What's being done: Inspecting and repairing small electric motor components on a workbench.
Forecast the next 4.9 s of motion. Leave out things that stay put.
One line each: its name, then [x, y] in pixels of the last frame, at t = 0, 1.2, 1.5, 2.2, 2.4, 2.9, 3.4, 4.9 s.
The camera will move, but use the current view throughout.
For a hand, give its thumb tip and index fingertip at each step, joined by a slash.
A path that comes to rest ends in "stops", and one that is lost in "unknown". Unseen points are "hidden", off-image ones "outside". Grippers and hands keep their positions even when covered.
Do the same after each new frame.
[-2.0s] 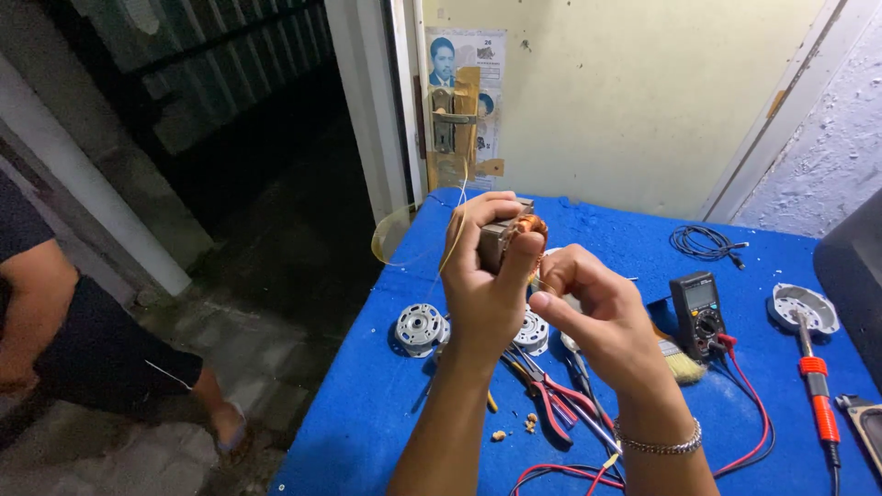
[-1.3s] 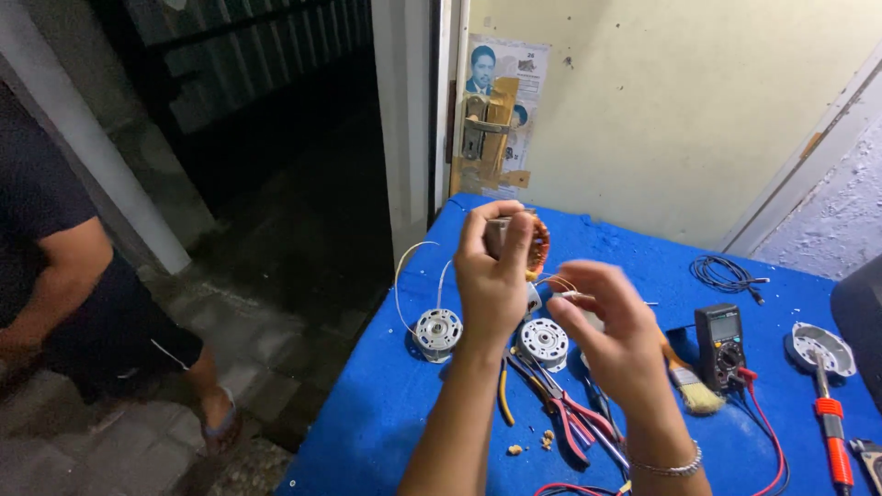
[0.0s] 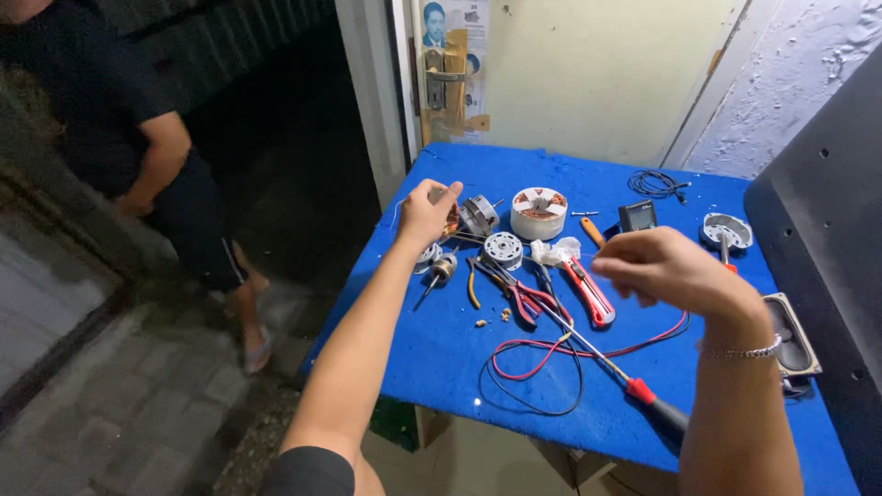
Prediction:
copper-wound motor stator: [444, 215] [453, 214] [425, 204] [458, 170] [475, 162] [504, 175] [501, 185] [456, 161]
thin pale binding thread: hidden [712, 224] [736, 202] hidden hidden hidden hidden [498, 142]
left hand: [458, 184]/[446, 197] [456, 184]/[453, 196] [412, 170]/[427, 189] [438, 134]/[453, 151] [442, 126]/[467, 130] [480, 132]/[506, 140] [488, 143]/[508, 157] [409, 155]/[435, 148]
right hand: [591, 268]/[613, 287] [770, 167]/[787, 192] [815, 182]/[800, 209] [481, 203]/[483, 175] [496, 183]/[492, 175] [510, 182]/[508, 177] [510, 192]/[508, 191] [479, 186]/[481, 189]

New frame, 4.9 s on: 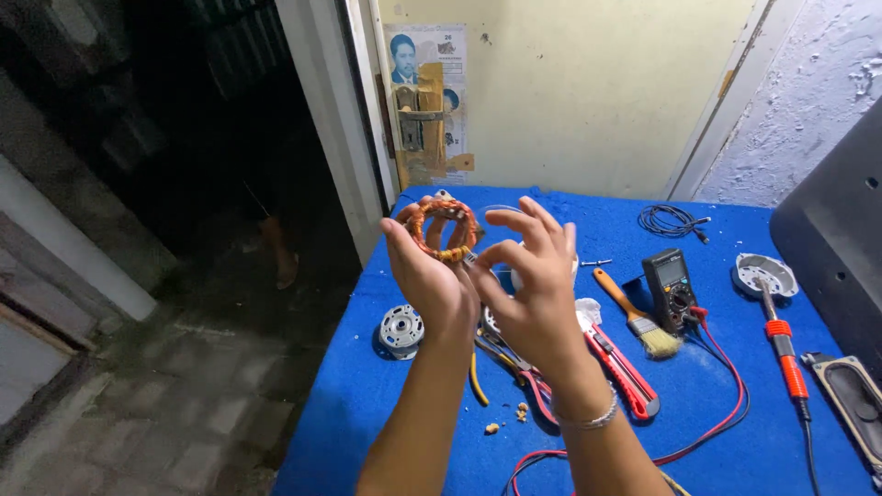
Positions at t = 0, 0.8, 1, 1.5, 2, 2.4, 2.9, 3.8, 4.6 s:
copper-wound motor stator: [442, 229] [395, 226] [362, 234] [374, 221] [437, 241] [441, 243] [431, 241] [437, 242] [445, 246]
thin pale binding thread: [499, 209] [469, 239] [426, 253] [415, 261] [470, 275] [473, 269] [464, 269] [466, 270] [470, 287]
left hand: [380, 227]/[414, 214] [343, 223]/[372, 215] [316, 240]/[341, 231] [320, 223]/[353, 213] [370, 241]/[404, 220] [371, 248]/[405, 222] [361, 249]/[395, 222] [369, 253]/[402, 224] [387, 260]/[412, 230]
right hand: [478, 268]/[482, 273] [534, 283]/[507, 269] [703, 354]/[686, 366] [673, 216]/[659, 197] [483, 270]/[471, 281] [481, 281]/[475, 289] [473, 276]/[472, 285] [476, 273]/[476, 283] [476, 276]/[479, 276]

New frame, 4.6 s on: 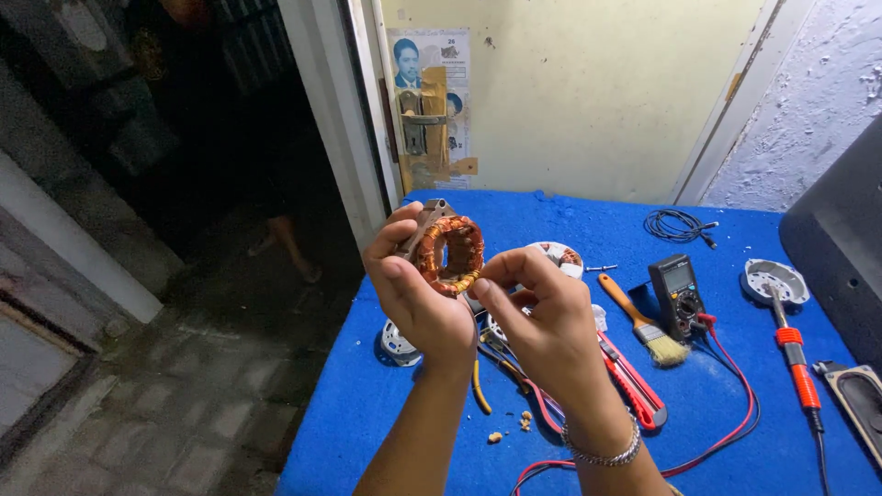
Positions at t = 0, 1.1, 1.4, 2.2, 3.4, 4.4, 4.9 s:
copper-wound motor stator: [446, 252] [385, 239] [389, 242] [499, 330] [504, 325] [497, 319] [496, 319]
thin pale binding thread: [473, 293] [444, 360] hidden hidden hidden hidden hidden
metal tweezers: hidden hidden hidden hidden [619, 356] [536, 352] [532, 351]
left hand: [387, 267]/[413, 236] [328, 238]/[379, 207] [331, 243]/[383, 219] [470, 298]/[492, 307] [486, 305]/[489, 303] [499, 308]/[481, 295] [496, 307]/[479, 295]
right hand: [478, 283]/[482, 282] [533, 353]/[543, 354] [541, 412]/[555, 403] [579, 383]/[594, 394] [612, 371]/[618, 370] [556, 368]/[545, 351] [553, 370]/[541, 352]

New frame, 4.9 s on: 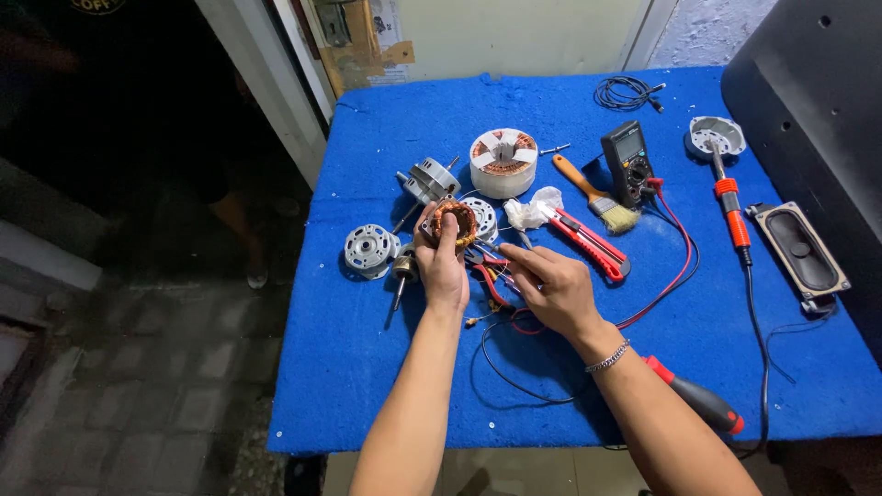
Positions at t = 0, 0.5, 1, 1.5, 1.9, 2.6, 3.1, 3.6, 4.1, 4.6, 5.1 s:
copper-wound motor stator: [452, 226] [451, 227] [461, 227] [466, 230] [467, 234] [468, 236] stops
metal tweezers: [491, 251] [485, 254] [509, 251] [499, 253] stops
left hand: [450, 213]/[432, 205] [451, 216]/[430, 207] [459, 218]/[441, 207] [441, 215]/[457, 217] [447, 212]/[456, 212] [458, 217]/[459, 221] [468, 220]/[462, 219] stops
right hand: [512, 265]/[499, 250] [505, 273]/[493, 256] [517, 267]/[512, 246] [507, 263]/[499, 250] [504, 267]/[496, 255] [502, 268]/[497, 258] [502, 266]/[502, 263] stops

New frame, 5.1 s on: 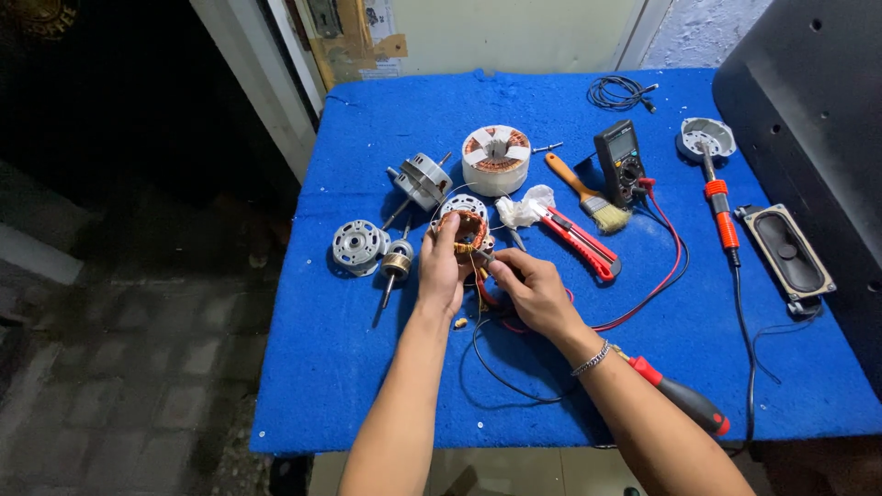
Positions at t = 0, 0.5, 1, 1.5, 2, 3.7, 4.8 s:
copper-wound motor stator: [463, 233] [445, 234] [422, 222] [358, 224] [406, 114] [340, 117] [353, 134]
thin pale binding thread: [478, 280] [483, 187] [562, 195] [543, 183] [516, 165] [582, 155] hidden
metal tweezers: [487, 258] [548, 221] hidden hidden hidden [558, 213] [558, 213]
left hand: [456, 215]/[454, 218] [447, 214]/[440, 211] [414, 208]/[402, 198] [331, 210]/[322, 204] [400, 110]/[364, 90] [328, 108]/[310, 95] [340, 117]/[324, 116]
right hand: [492, 263]/[485, 264] [552, 223]/[538, 233] [601, 213]/[591, 214] [610, 201]/[611, 200] [498, 111]/[457, 142] [811, 194]/[814, 193] unknown

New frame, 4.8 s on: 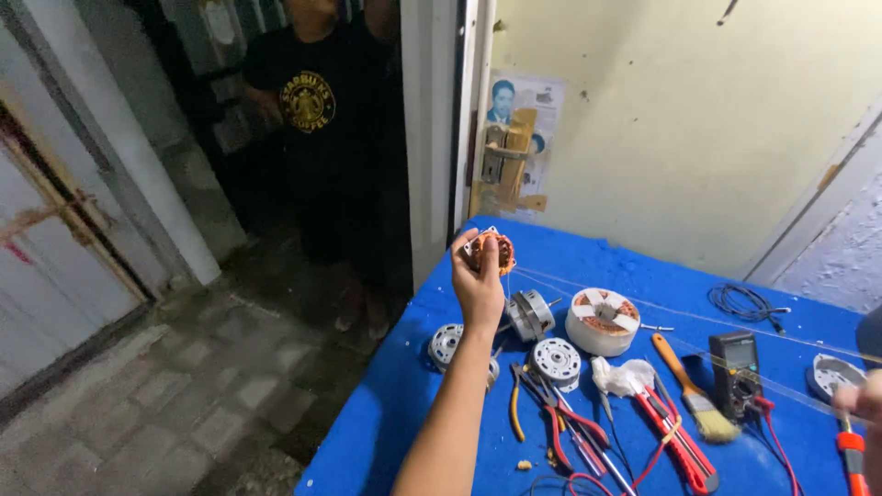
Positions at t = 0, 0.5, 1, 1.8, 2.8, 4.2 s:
copper-wound motor stator: [492, 254] [481, 249] [477, 244] [579, 274] [574, 278] [463, 247]
thin pale binding thread: hidden hidden [523, 268] [602, 310] [605, 306] [515, 281]
left hand: [489, 239]/[474, 233] [493, 237]/[472, 232] [473, 229]/[464, 227] [581, 264]/[574, 238] [566, 249]/[567, 244] [446, 230]/[446, 231]

